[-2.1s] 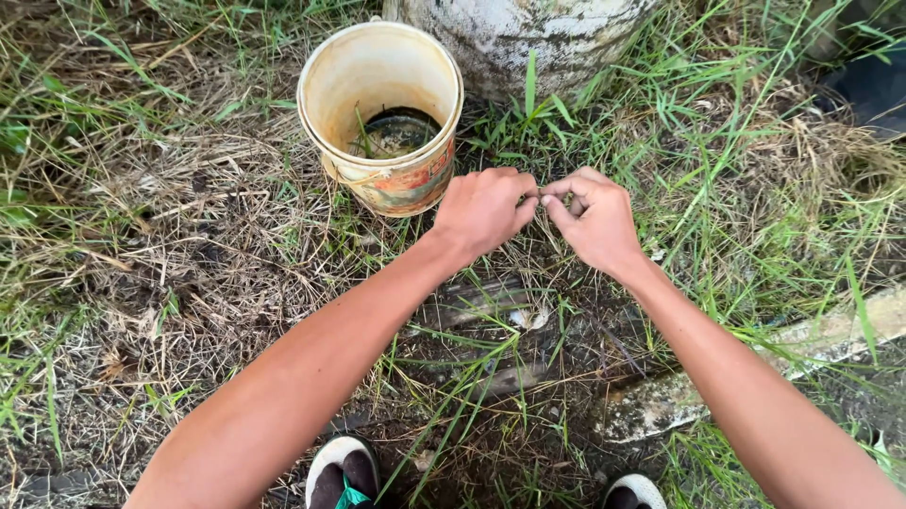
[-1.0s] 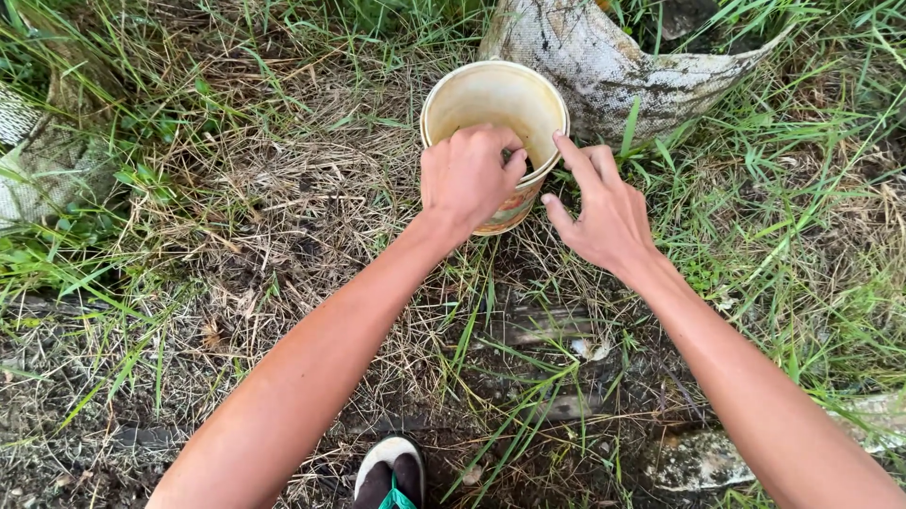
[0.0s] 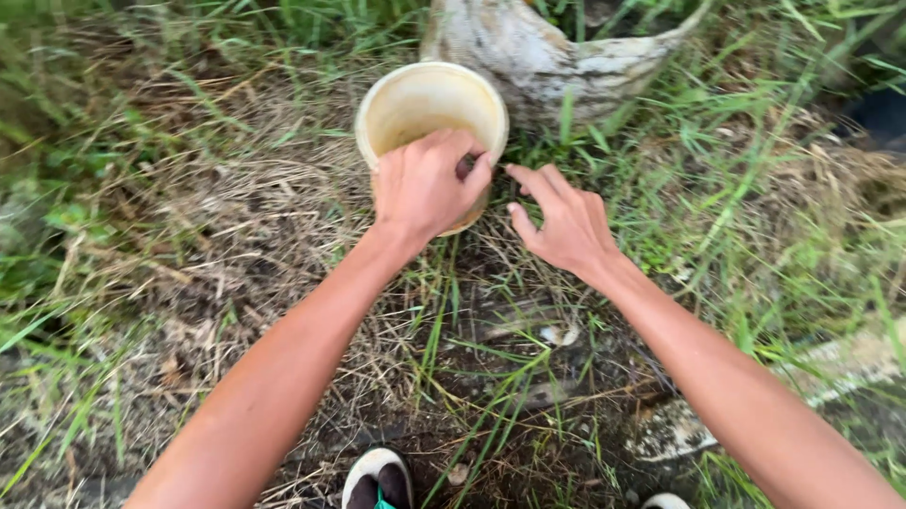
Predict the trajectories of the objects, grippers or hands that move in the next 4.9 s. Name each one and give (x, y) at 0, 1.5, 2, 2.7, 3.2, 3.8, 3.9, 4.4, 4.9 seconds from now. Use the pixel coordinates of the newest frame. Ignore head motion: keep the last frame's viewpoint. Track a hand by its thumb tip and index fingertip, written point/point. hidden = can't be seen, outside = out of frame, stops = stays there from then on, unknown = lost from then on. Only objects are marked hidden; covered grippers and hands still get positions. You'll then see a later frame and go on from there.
small green weed sprig: hidden hidden hidden hidden hidden hidden hidden (650, 250) (667, 234)
left hand: (489, 157)/(474, 159) (598, 295)/(586, 278) (588, 269)/(596, 256) (593, 267)/(597, 261) (593, 269)/(594, 266) (594, 272)/(595, 268) (592, 273)/(593, 270) (609, 281)/(600, 271) (668, 246)/(665, 229)
right hand: (513, 208)/(511, 168) (648, 297)/(655, 294) (634, 263)/(633, 253) (641, 253)/(644, 252) (642, 263)/(647, 261) (636, 263)/(640, 260) (639, 269)/(642, 266) (648, 258)/(644, 256) (673, 233)/(669, 230)

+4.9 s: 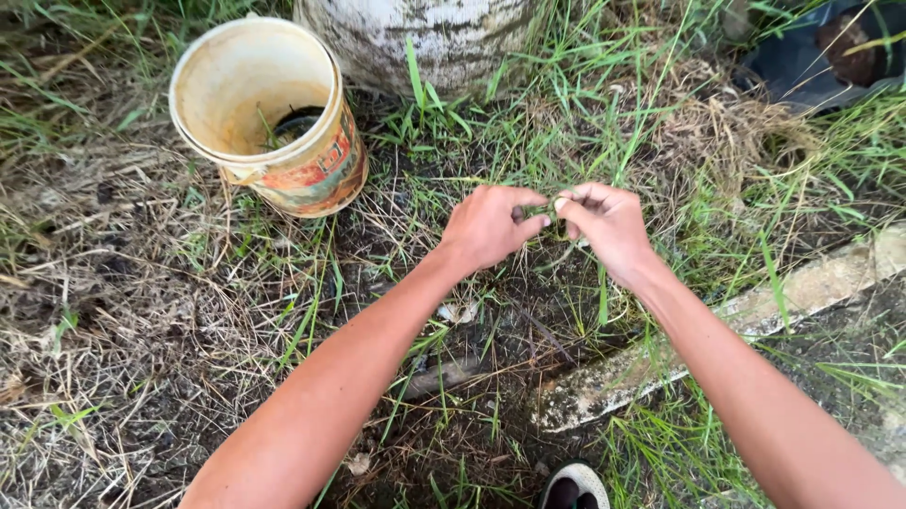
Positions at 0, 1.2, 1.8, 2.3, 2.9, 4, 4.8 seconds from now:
small green weed sprig: (549, 209) (304, 85) hidden hidden hidden hidden hidden
left hand: (544, 221)/(545, 203) (287, 119)/(290, 101) (264, 117)/(265, 121) (304, 127)/(292, 126) (419, 233)/(417, 214) (425, 241)/(414, 228) (425, 245)/(410, 232)
right hand: (558, 208)/(554, 205) (323, 79)/(325, 71) (322, 119)/(310, 103) (345, 144)/(347, 130) (508, 195)/(510, 197) (464, 228)/(464, 224) (465, 222)/(473, 221)

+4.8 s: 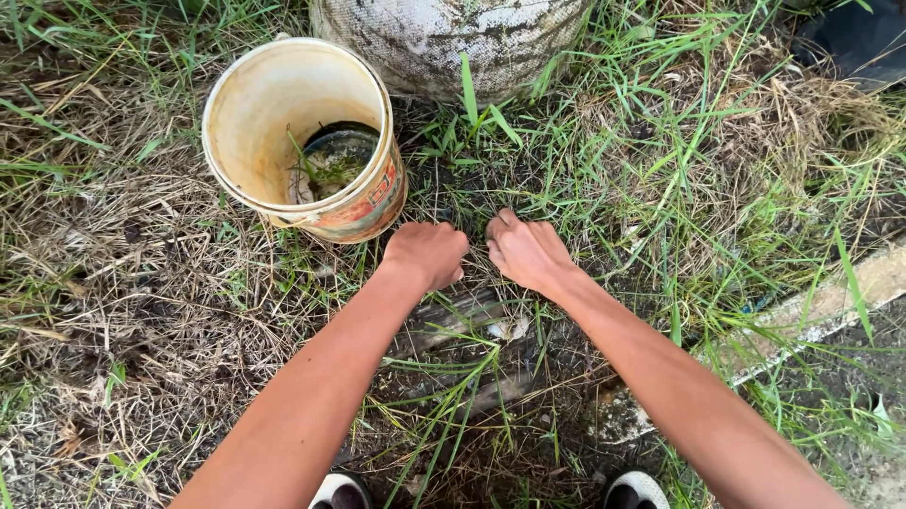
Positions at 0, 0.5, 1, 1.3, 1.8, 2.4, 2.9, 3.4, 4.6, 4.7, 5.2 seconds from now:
small green weed sprig: hidden hidden (508, 209) (537, 199) (527, 200) hidden hidden hidden hidden hidden hidden
left hand: (459, 277)/(441, 262) (458, 280)/(443, 265) (489, 247)/(477, 222) (525, 224)/(518, 197) (503, 235)/(503, 208) (303, 205)/(301, 181) (306, 190)/(285, 185) (460, 220)/(436, 209) (485, 254)/(488, 251) (485, 254)/(481, 252) (483, 260)/(477, 257)
right hand: (498, 242)/(506, 239) (506, 248)/(509, 246) (527, 220)/(526, 217) (547, 196)/(546, 194) (545, 215)/(554, 180) (380, 235)/(350, 181) (385, 209)/(385, 193) (511, 234)/(519, 222) (532, 234)/(531, 233) (537, 236)/(538, 236) (538, 242)/(542, 237)

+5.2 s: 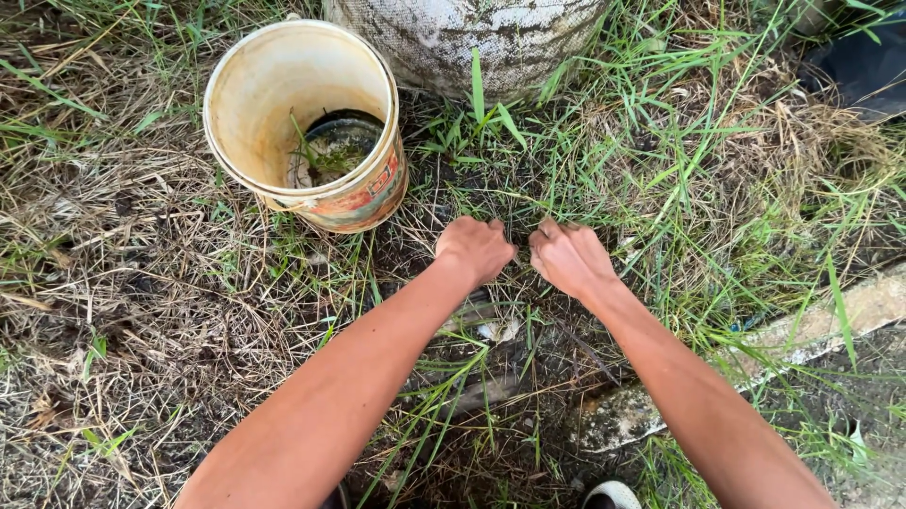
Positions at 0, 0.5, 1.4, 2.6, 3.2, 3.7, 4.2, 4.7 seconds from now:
small green weed sprig: hidden hidden (537, 222) (420, 159) hidden hidden hidden hidden
left hand: (488, 263)/(482, 259) (488, 260)/(494, 259) (527, 242)/(525, 211) (400, 175)/(398, 165) (325, 154)/(316, 146) (400, 150)/(375, 147) (488, 259)/(480, 255) (490, 265)/(490, 268)
right hand: (543, 249)/(547, 245) (539, 244)/(548, 246) (550, 219)/(545, 214) (443, 165)/(440, 146) (397, 150)/(382, 125) (462, 190)/(457, 173) (561, 262)/(555, 255) (537, 254)/(537, 241)

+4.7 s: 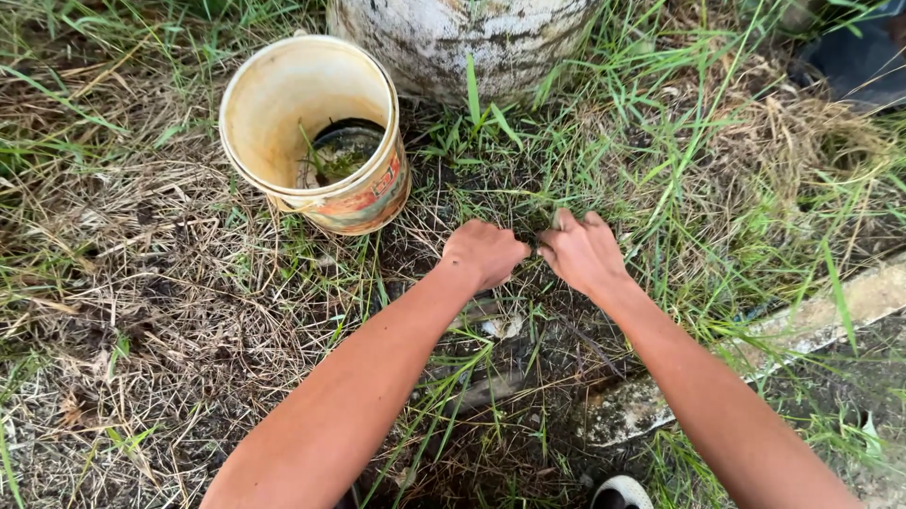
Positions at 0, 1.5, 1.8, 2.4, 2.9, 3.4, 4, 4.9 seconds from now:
small weed with muddy root: hidden hidden hidden (571, 184) (547, 164) (396, 137) hidden hidden
left hand: (499, 262)/(499, 265) (492, 268)/(489, 258) (490, 264)/(489, 255) (557, 208)/(550, 176) (525, 193)/(530, 161) (369, 161)/(375, 138) (320, 151)/(326, 133) (435, 264)/(438, 263)
right hand: (543, 252)/(542, 240) (541, 247)/(546, 248) (543, 240)/(548, 235) (586, 180)/(580, 183) (564, 156)/(558, 157) (417, 124)/(418, 130) (377, 141)/(377, 131) (525, 238)/(521, 235)

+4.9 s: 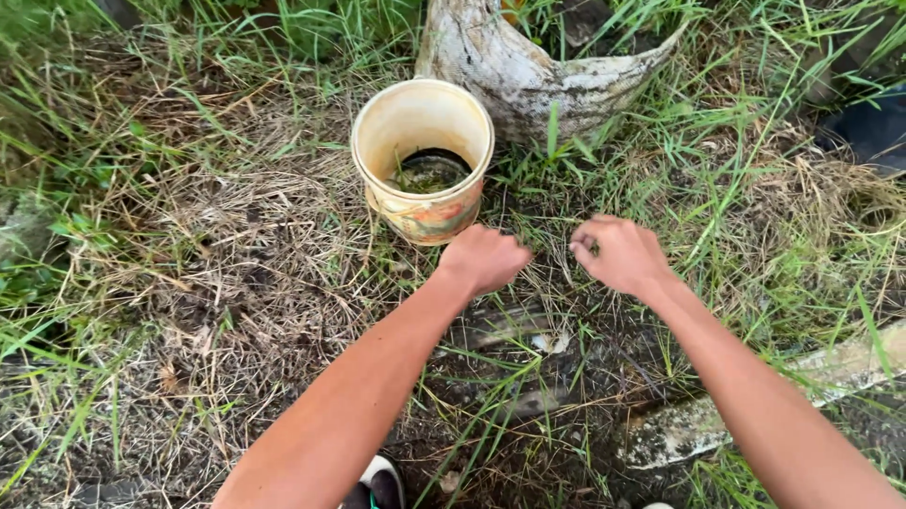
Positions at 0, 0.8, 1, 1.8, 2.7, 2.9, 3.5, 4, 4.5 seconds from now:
small green grass tuft: hidden hidden hidden hidden (519, 265) (543, 257) (664, 149) (616, 141) (584, 156)
left hand: (505, 264)/(506, 264) (523, 253)/(497, 240) (515, 251)/(498, 243) (518, 252)/(509, 254) (520, 287)/(513, 292) (538, 279)/(533, 277) (601, 200)/(607, 190) (598, 150)/(588, 145) (572, 149)/(566, 140)
right hand: (582, 248)/(578, 247) (531, 229)/(536, 216) (543, 222)/(541, 218) (517, 226)/(515, 228) (527, 264)/(519, 265) (547, 247)/(541, 247) (663, 152)/(658, 139) (633, 161)/(628, 141) (596, 174)/(586, 163)

